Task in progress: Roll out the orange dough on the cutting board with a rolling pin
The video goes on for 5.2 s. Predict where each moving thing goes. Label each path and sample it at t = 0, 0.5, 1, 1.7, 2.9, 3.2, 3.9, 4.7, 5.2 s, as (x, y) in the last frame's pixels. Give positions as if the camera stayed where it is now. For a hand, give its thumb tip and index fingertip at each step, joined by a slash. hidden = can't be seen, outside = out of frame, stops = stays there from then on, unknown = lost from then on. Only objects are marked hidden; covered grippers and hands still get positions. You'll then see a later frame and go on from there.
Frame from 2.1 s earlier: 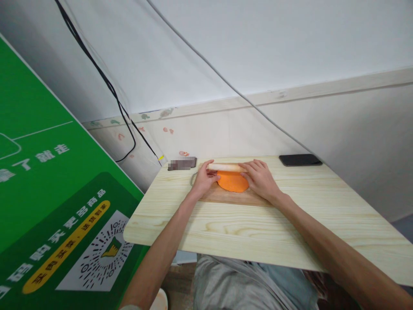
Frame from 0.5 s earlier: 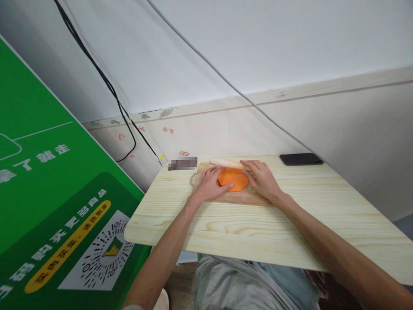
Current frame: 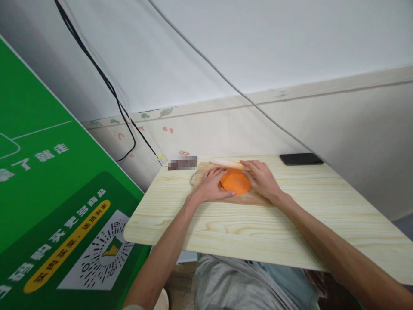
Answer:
wooden rolling pin: (234, 164) (235, 164) (234, 168) (239, 179) (237, 186) (237, 187) stops
left hand: (235, 194)/(231, 173) (235, 193)/(231, 171) (214, 165)/(211, 161) (218, 170)/(220, 172) (212, 177)/(220, 173) (212, 177)/(221, 173) (213, 178)/(224, 173) (213, 177)/(221, 168) (213, 178)/(221, 168)
right hand: (244, 170)/(237, 162) (244, 170)/(239, 162) (243, 172)/(237, 166) (250, 165)/(250, 172) (241, 178)/(247, 190) (239, 179)/(247, 191) (243, 176)/(239, 166) stops

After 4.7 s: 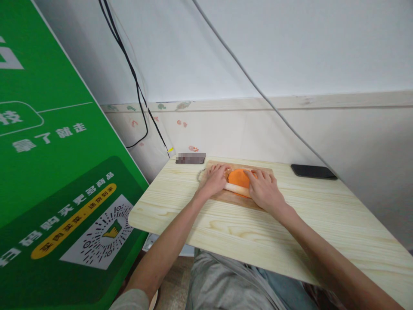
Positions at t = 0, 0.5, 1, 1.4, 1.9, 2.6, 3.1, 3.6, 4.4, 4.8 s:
right hand: (252, 181)/(244, 170) (251, 182)/(247, 169) (243, 179)/(238, 168) (237, 176)/(238, 164) (234, 170)/(239, 161) (233, 179)/(235, 169) (236, 175)/(238, 162) (234, 176)/(237, 165) (233, 174)/(233, 166) (235, 170)/(235, 163)

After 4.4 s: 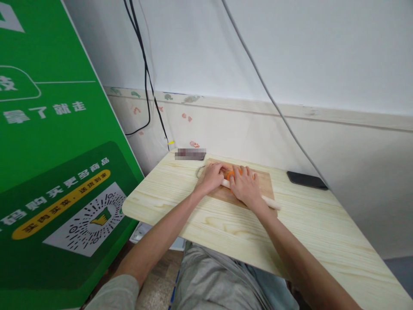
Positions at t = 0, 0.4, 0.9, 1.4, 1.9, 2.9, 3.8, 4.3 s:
wooden rolling pin: (244, 190) (244, 188) (244, 185) (244, 190) (244, 186) (244, 190) (244, 185) (244, 181)
right hand: (233, 174)/(233, 166) (235, 171)/(235, 163) (237, 167)/(235, 161) (234, 174)/(233, 167) (236, 169)/(237, 166) (235, 174)/(235, 170) (236, 170)/(237, 162) (241, 160)/(240, 158)

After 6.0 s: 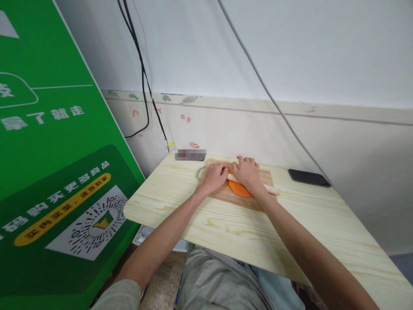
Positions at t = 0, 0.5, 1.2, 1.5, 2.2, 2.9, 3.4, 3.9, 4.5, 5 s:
right hand: (236, 163)/(238, 160) (232, 168)/(235, 167) (232, 169)/(234, 170) (236, 163)/(237, 164) (234, 167)/(234, 165) (234, 166)/(234, 162) (232, 169)/(232, 168) (233, 169)/(233, 168) (232, 169)/(233, 169) (233, 166)/(234, 165)

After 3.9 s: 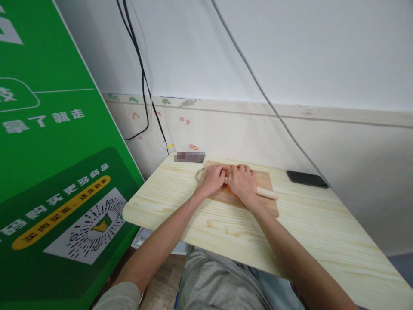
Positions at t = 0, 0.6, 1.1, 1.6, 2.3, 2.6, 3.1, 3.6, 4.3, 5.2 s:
right hand: (231, 171)/(232, 170) (230, 171)/(231, 171) (231, 168)/(233, 167) (230, 172)/(231, 172) (230, 174)/(230, 173) (231, 168)/(233, 169) (228, 179)/(230, 173) (228, 171)/(231, 170) (244, 170)/(245, 165) (241, 171)/(242, 167)

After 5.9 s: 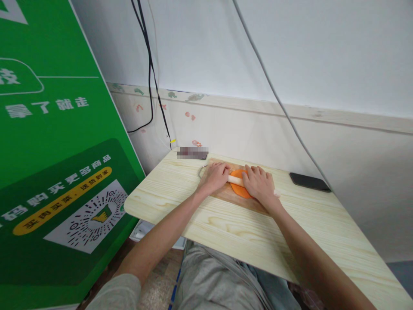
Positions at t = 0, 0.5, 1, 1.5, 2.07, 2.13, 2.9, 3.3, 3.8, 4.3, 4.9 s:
wooden rolling pin: (246, 183) (245, 186) (245, 192) (245, 186) (246, 186) (246, 185) (247, 191) (246, 184) (247, 190) (245, 184) (246, 187)
right hand: (245, 172)/(246, 167) (246, 176)/(247, 168) (243, 186)/(250, 176) (246, 177)/(247, 173) (246, 177)/(248, 169) (247, 176)/(248, 168) (244, 186)/(248, 176) (247, 176)/(247, 171) (245, 183)/(249, 172) (248, 174)/(249, 167) (246, 177)/(248, 171)

